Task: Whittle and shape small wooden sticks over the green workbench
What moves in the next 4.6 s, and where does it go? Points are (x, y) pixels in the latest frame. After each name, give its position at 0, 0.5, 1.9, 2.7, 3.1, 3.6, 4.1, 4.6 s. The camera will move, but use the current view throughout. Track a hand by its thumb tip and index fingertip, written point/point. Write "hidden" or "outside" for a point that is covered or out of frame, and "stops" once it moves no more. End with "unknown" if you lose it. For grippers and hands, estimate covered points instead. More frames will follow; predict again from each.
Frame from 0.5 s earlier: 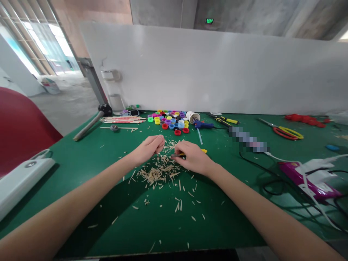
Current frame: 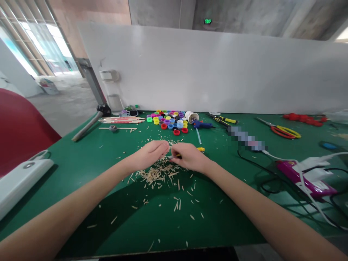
small wooden stick: (165, 154) (157, 155) (165, 152) (159, 150) (161, 143) (164, 143) (168, 147) (168, 148)
left hand: (168, 142)/(160, 154) (163, 137)/(155, 148) (170, 144)/(155, 156) (161, 136)/(165, 144) (161, 137)/(164, 143) (166, 143)/(159, 144) (168, 145)/(161, 147) (170, 148)/(163, 149)

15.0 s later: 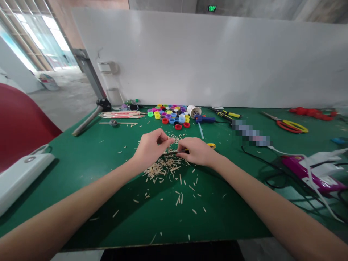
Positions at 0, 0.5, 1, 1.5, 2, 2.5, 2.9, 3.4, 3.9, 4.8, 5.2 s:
left hand: (172, 140)/(165, 145) (171, 140)/(166, 144) (171, 140)/(168, 145) (172, 140)/(167, 144) (171, 139)/(167, 144) (170, 138)/(166, 142) (168, 135)/(164, 139) (169, 133)/(163, 137) (169, 136)/(164, 139) stops

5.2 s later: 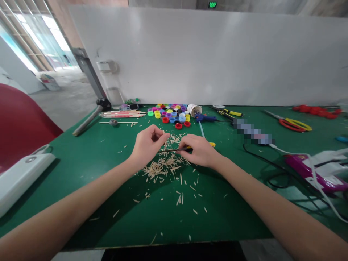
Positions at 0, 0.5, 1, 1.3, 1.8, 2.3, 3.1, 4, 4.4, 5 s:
left hand: (169, 136)/(162, 139) (168, 135)/(162, 139) (167, 131)/(162, 135) (169, 136)/(162, 138) (169, 134)/(163, 138) (168, 133)/(162, 136) (171, 136)/(162, 139) (168, 131)/(162, 136) (168, 135)/(164, 140) (171, 139)/(169, 147)

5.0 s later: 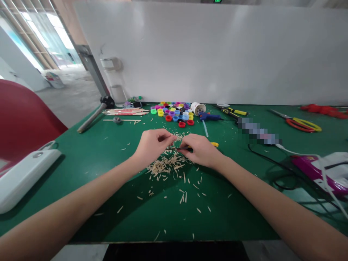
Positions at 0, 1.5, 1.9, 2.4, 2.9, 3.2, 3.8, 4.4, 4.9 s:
small wooden stick: (173, 140) (177, 141) (171, 139) (174, 142) (177, 140) (171, 140) (184, 139) (169, 139) (180, 141)
left hand: (175, 137)/(174, 145) (179, 137)/(177, 144) (173, 135)/(171, 142) (176, 139)/(174, 145) (178, 136)/(177, 142) (174, 135)/(172, 141) (183, 138)/(181, 143) (173, 134)/(171, 140) (182, 135)/(181, 141)
right hand: (181, 150)/(184, 151) (182, 152)/(186, 152) (183, 151)/(187, 151) (184, 148)/(188, 149) (184, 152)/(188, 152) (186, 147)/(189, 148) (184, 152)/(187, 152) (187, 147)/(191, 148) (183, 152)/(186, 152)

